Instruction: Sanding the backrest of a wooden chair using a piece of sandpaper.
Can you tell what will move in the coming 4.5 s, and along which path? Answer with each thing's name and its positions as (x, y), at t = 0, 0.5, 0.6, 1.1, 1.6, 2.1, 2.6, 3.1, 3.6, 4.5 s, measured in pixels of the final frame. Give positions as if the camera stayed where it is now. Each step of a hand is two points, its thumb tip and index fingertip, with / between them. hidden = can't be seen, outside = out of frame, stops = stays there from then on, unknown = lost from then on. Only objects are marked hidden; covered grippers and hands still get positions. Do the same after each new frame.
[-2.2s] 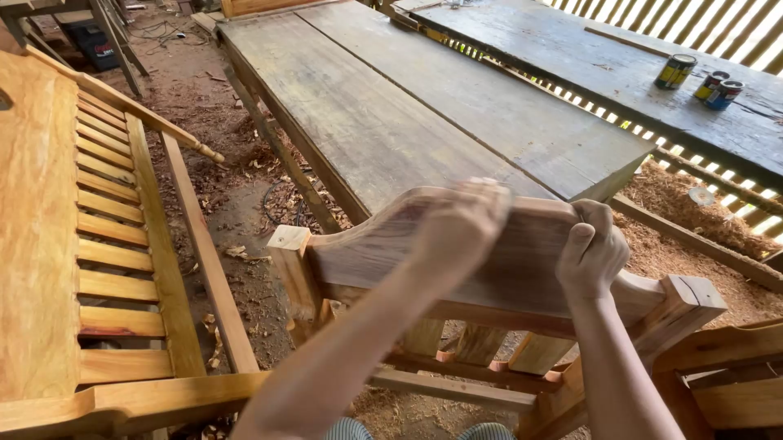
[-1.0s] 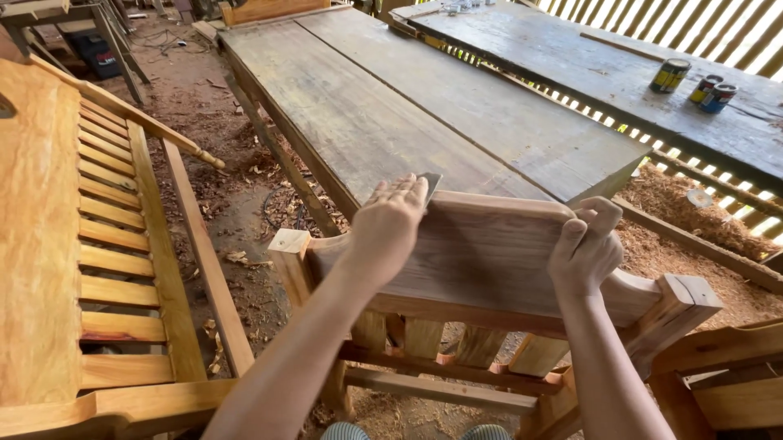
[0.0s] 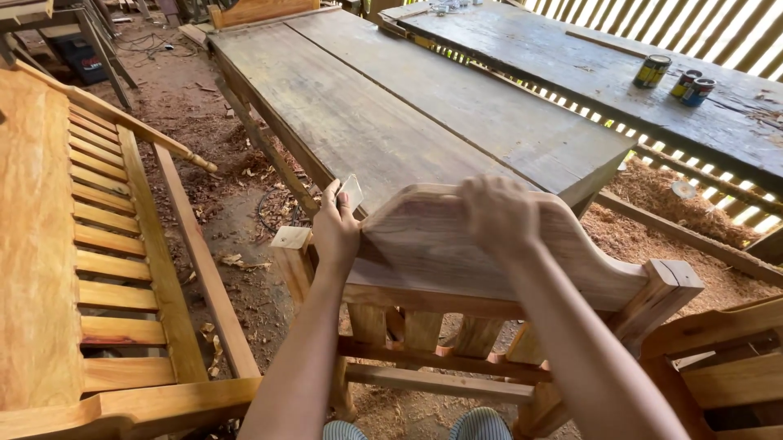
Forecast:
right hand: (458, 191)/(472, 198) (565, 187)/(561, 184) (516, 193)/(509, 187) (457, 179)/(459, 193) (614, 168)/(621, 153) (373, 291)/(377, 237) (585, 242)/(622, 207) (602, 226)/(589, 243) (618, 205)/(613, 241) (616, 197)/(585, 228)

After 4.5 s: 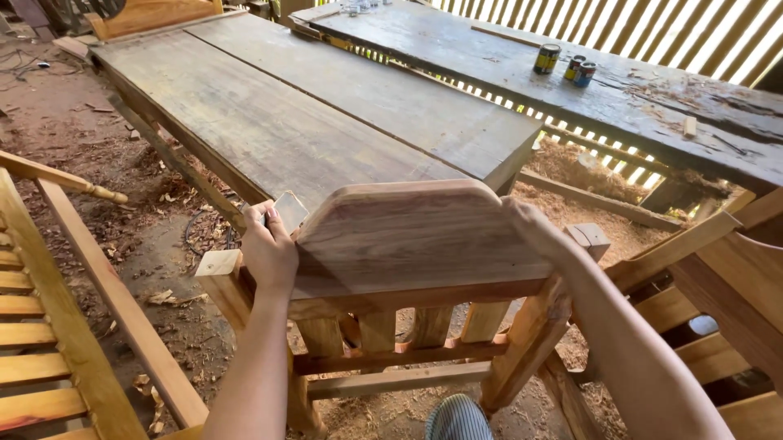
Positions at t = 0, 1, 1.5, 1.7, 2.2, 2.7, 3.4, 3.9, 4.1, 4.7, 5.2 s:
folded piece of sandpaper: (289, 211) (311, 200) (172, 359) (177, 398) (163, 423) (210, 344) (266, 252) (267, 245) (267, 245) (268, 245) (328, 229)
left hand: (270, 209)/(269, 205) (315, 235)/(302, 201) (182, 385)/(158, 363) (186, 420)/(166, 398) outside/(153, 422) (219, 368)/(204, 347) (253, 278)/(273, 250) (259, 274)/(276, 244) (277, 259)/(287, 234) (256, 264)/(268, 252) (321, 232)/(320, 209)
right hand: (530, 177)/(510, 208) (390, 171)/(404, 175) (320, 236)/(351, 193) (296, 263)/(333, 239) (284, 321)/(266, 289) (347, 180)/(361, 162) (360, 171)/(379, 167) (355, 177)/(392, 198) (351, 175)/(393, 199) (351, 175)/(386, 194) (354, 170)/(393, 196)

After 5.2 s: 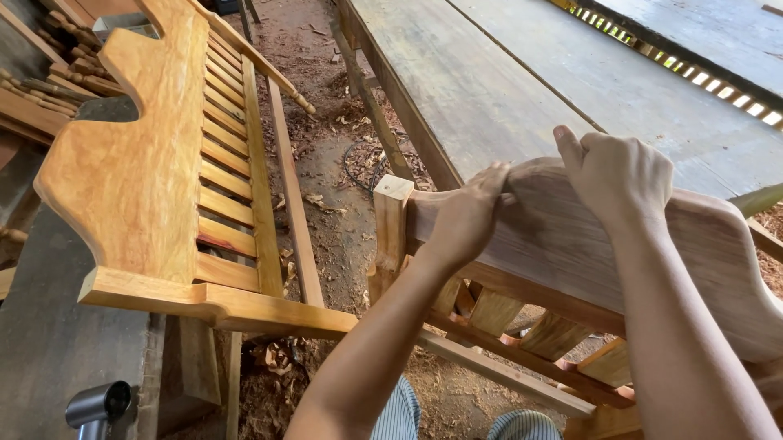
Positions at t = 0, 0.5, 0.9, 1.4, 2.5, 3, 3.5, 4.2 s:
folded piece of sandpaper: (503, 192) (476, 193) (455, 193) (446, 192) (451, 183) (441, 190) (445, 191) (488, 177)
left hand: (496, 192)/(503, 170) (478, 191)/(488, 174) (447, 210)/(463, 192) (442, 197)/(455, 184) (444, 193)/(454, 178) (434, 199)/(451, 185) (435, 203)/(451, 187) (472, 198)/(487, 182)

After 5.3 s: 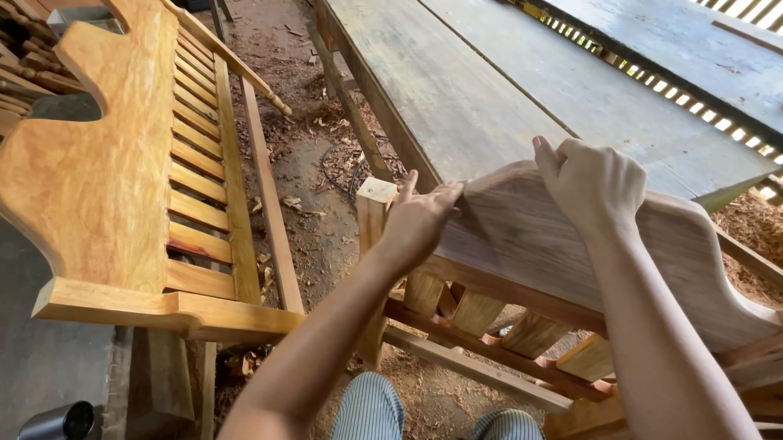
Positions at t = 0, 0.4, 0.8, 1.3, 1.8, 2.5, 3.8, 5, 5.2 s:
left hand: (436, 197)/(456, 184) (362, 283)/(366, 256) (304, 394)/(310, 378) (308, 416)/(311, 388) (308, 431)/(311, 403) (319, 411)/(326, 384) (340, 404)/(340, 377) (353, 404)/(353, 376) (350, 402)/(351, 375)
right hand: (538, 144)/(563, 183) (520, 161)/(553, 184) (418, 232)/(450, 206) (387, 235)/(410, 200) (403, 243)/(427, 232) (538, 214)/(568, 207) (678, 208)/(682, 223) (683, 208)/(687, 224) (688, 207)/(691, 224)

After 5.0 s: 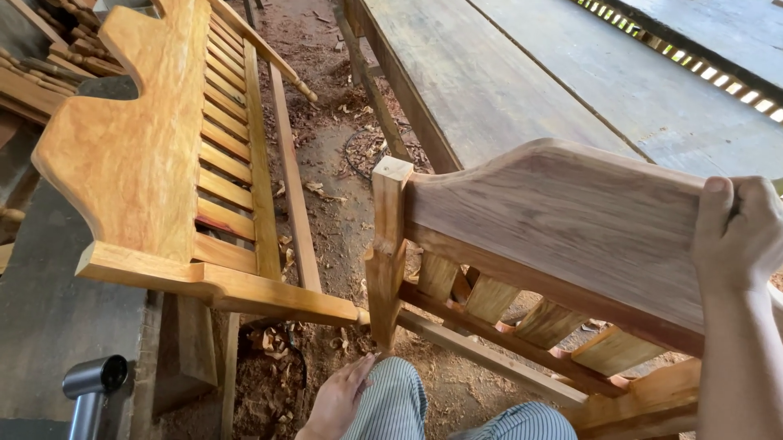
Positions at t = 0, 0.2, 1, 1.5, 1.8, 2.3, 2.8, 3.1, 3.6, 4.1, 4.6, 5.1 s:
folded piece of sandpaper: hidden hidden hidden hidden (383, 268) (414, 206) (362, 205) (366, 227) (388, 239) (387, 248) (391, 245) (403, 221)
left hand: (371, 382)/(372, 356) (369, 380)/(371, 354) (389, 363)/(386, 337) (389, 361)/(386, 335) (387, 293)/(384, 275) (432, 238)/(416, 212) (389, 226)/(366, 202) (411, 244)/(369, 226) (420, 243)/(373, 235) (414, 258)/(375, 232) (416, 252)/(375, 236) (421, 222)/(369, 202)
right hand: (716, 196)/(721, 214) (722, 195)/(726, 214) (723, 203)/(719, 215) (723, 205)/(718, 219) (727, 209)/(720, 221) (722, 203)/(718, 220) (722, 209)/(713, 216) (727, 206)/(711, 218) (726, 210)/(711, 223) (725, 205)/(711, 220) (728, 213)/(709, 232) (728, 200)/(708, 214)

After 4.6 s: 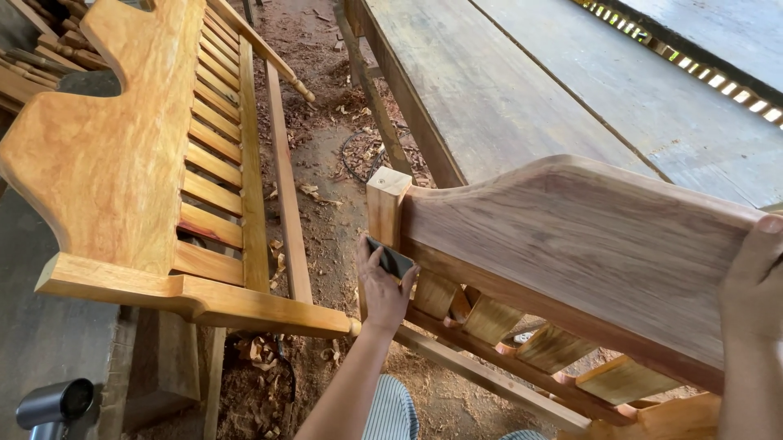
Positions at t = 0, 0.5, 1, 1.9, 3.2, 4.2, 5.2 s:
folded piece of sandpaper: (391, 259) (406, 233) (415, 212) (413, 215) (383, 237) (376, 220) (388, 241)
left hand: (418, 266)/(375, 249) (425, 235)/(369, 212) (430, 224)/(369, 184) (433, 235)/(372, 193) (395, 233)/(361, 209) (390, 216)/(352, 189) (379, 237)/(374, 232)
right hand: (762, 242)/(736, 259) (766, 230)/(738, 241) (774, 239)/(745, 247) (771, 234)/(746, 241) (777, 233)/(759, 241) (772, 230)/(749, 244) (780, 224)/(764, 239)

